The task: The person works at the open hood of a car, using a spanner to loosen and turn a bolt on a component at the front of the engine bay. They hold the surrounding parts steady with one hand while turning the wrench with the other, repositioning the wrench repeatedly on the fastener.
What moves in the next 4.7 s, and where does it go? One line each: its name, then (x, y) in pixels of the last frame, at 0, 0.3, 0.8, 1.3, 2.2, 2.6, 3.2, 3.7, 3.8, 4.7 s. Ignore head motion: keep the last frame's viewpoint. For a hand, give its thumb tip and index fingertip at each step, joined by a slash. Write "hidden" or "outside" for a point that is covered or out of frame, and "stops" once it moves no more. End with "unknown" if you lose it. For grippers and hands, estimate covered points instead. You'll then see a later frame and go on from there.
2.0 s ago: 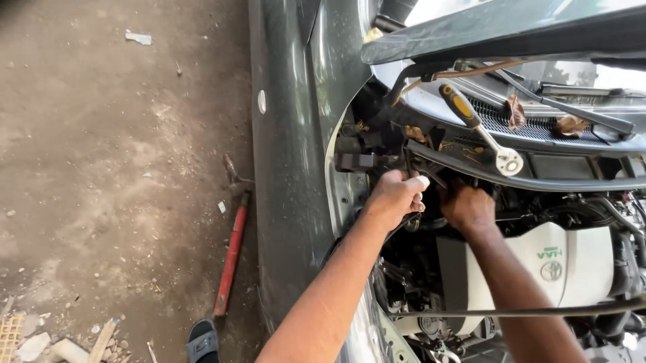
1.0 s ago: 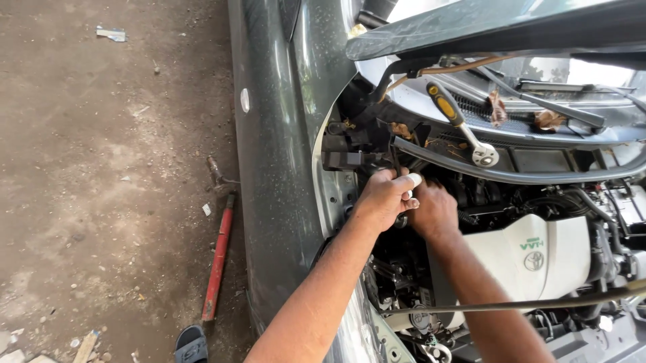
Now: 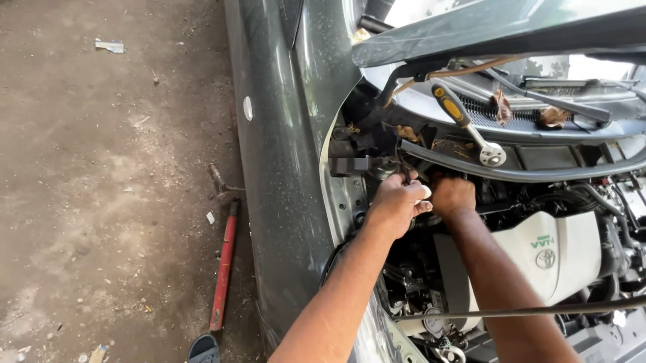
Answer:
dark metal spanner: (422, 175) (423, 177) (414, 177) (409, 172) (407, 176) (410, 175) (407, 174) (408, 166) (409, 166) (412, 174)
left hand: (425, 188)/(419, 179) (422, 185)/(418, 177) (424, 185)/(422, 178) (425, 181)/(422, 171) (422, 182)/(421, 175) (422, 184)/(420, 175) (421, 184)/(420, 174) (418, 176)/(418, 178) (416, 175)/(422, 175) (416, 186)/(420, 179)
right hand: (434, 188)/(440, 187) (425, 192)/(432, 179) (425, 200)/(436, 192) (417, 199)/(435, 175) (401, 218)/(411, 209) (422, 201)/(433, 192) (419, 206)/(428, 207) (380, 222)/(395, 216) (378, 224)/(392, 215) (415, 224)/(414, 192)

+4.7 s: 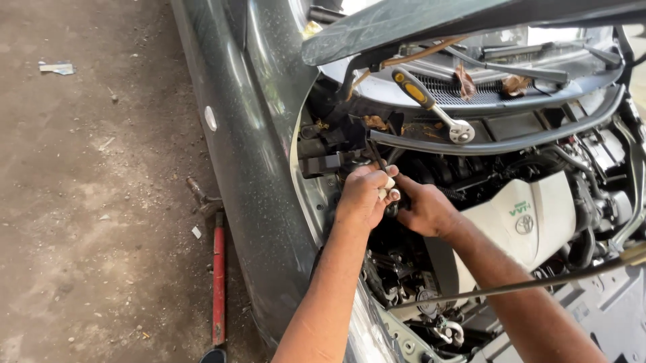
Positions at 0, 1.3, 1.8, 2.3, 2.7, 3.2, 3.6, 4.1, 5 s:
left hand: (386, 176)/(390, 167) (388, 175)/(388, 163) (390, 175)/(390, 167) (392, 175)/(395, 170) (394, 174)/(395, 171) (390, 171)/(392, 169) (386, 165)/(393, 166) (393, 177)/(395, 173) (401, 179)/(400, 168)
right hand: (391, 214)/(386, 181) (398, 188)/(405, 178) (380, 200)/(385, 186) (398, 181)/(398, 163) (388, 197)/(393, 184) (356, 222)/(369, 201) (359, 224)/(368, 205) (389, 224)/(392, 213) (408, 200)/(410, 182)

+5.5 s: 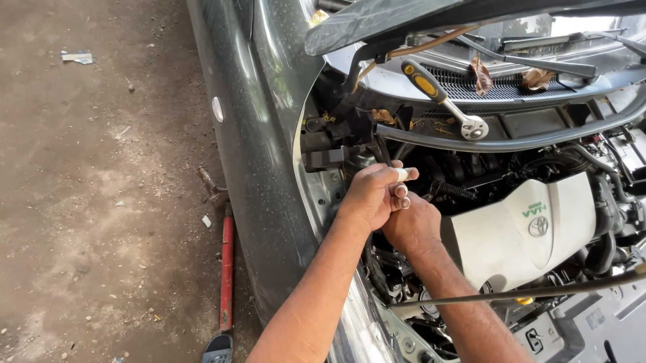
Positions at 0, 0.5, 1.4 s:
dark metal spanner: (384, 157) (390, 158) (414, 169)
right hand: (386, 208)/(393, 206) (365, 228)/(371, 211) (428, 200)/(431, 181)

